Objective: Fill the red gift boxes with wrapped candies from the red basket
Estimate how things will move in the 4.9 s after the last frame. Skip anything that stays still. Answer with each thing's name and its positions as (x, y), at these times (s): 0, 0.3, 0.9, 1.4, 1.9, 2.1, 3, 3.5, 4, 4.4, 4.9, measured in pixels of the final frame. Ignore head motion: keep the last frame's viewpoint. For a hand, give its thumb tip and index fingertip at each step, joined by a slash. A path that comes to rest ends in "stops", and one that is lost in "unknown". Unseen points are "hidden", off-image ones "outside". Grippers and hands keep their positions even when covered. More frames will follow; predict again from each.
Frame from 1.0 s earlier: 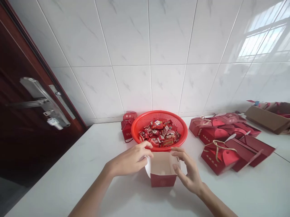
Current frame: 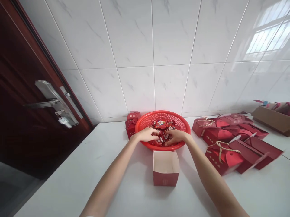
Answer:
dark red candy with white lettering: hidden hidden hidden hidden (161, 124) (163, 123) (168, 122) stops
left hand: (158, 139)/(159, 137) (161, 148)/(158, 143) (161, 147)/(161, 139) (160, 134)/(162, 126) (163, 132)/(163, 122) (163, 132)/(164, 123) (162, 134)/(166, 132) (160, 131)/(163, 124) (160, 137)/(160, 132) (159, 149)/(158, 145) (161, 144)/(160, 147)
right hand: (165, 147)/(164, 138) (168, 146)/(166, 137) (168, 131)/(168, 124) (168, 131)/(167, 124) (162, 123)/(165, 126) (165, 120)/(170, 123) (168, 119)/(170, 121) (167, 121)/(168, 122) stops

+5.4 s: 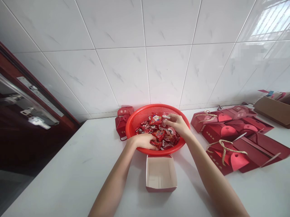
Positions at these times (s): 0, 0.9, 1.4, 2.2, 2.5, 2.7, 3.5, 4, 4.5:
left hand: (157, 150)/(152, 149) (154, 120)/(156, 125) (158, 128)/(159, 121) (158, 129)/(157, 123) (158, 130)/(157, 122) (158, 131)/(157, 122) (154, 150)/(161, 149) (156, 150)/(155, 149) (157, 144)/(157, 139)
right hand: (162, 121)/(164, 120) (162, 121)/(162, 120) (162, 122)/(162, 121) (163, 119)/(164, 122) (161, 122)/(161, 124) (161, 124)/(161, 124) (163, 120)/(164, 120) (163, 119)/(164, 121) (166, 115)/(166, 117)

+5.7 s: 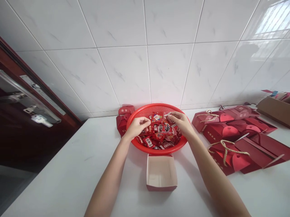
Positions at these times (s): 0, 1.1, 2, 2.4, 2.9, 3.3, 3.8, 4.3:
left hand: (153, 122)/(150, 124) (156, 119)/(153, 121) (146, 136)/(146, 140) (145, 140)/(147, 144) (139, 143)/(146, 141) (148, 134)/(151, 136) (153, 121)/(152, 123) (156, 125)/(153, 127)

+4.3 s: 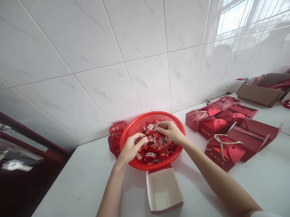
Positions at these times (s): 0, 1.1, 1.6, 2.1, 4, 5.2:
open red gift box with white interior: (164, 190) (164, 190) (164, 190) (164, 190) (164, 190) (161, 203)
large red snack packet with black characters: (161, 142) (157, 144) (158, 144) (162, 134) (164, 167) (159, 199)
red candy with gold print: hidden hidden hidden (164, 151) (157, 198) (154, 202)
left hand: (149, 138)/(148, 140) (158, 142)/(156, 145) (158, 141)/(158, 143) (160, 161)/(168, 160) (154, 187)/(154, 192) outside/(147, 196)
right hand: (156, 128)/(157, 131) (153, 133)/(155, 135) (153, 134)/(155, 135) (157, 125)/(158, 125) (158, 158)/(156, 156) (156, 180)/(157, 189)

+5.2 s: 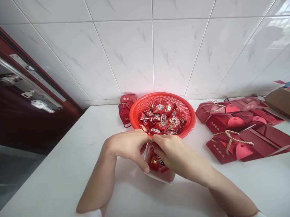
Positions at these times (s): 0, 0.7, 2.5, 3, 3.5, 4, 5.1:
large red snack packet with black characters: (161, 162) (162, 161) (161, 164) (157, 163) (160, 165) (160, 165) (162, 171)
small red wrapped candy: (143, 149) (144, 149) (143, 149) (143, 149) (142, 149) (154, 141) (159, 159)
left hand: (148, 173)/(148, 157) (146, 174)/(151, 158) (148, 176)/(149, 159) (146, 173)/(152, 158) (148, 171)/(155, 153) (151, 137)/(163, 133) (150, 161)/(155, 162)
right hand: (159, 149)/(159, 154) (161, 145)/(159, 149) (161, 158)/(156, 164) (153, 164)/(157, 169) (160, 149)/(160, 157) (154, 147)/(159, 141) (169, 156)/(160, 160)

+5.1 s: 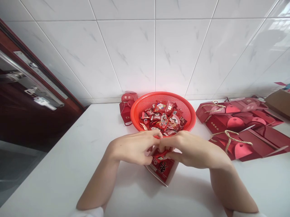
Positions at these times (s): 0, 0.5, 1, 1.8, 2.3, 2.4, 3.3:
large red snack packet with black characters: (162, 167) (163, 161) (163, 163) (161, 164) stops
small red wrapped candy: (159, 156) (158, 154) (157, 162) (156, 163) (155, 163) hidden hidden
left hand: (150, 158)/(155, 159) (150, 147)/(155, 154) (150, 147)/(157, 153) (148, 151)/(153, 158) (155, 172)/(150, 167) unknown

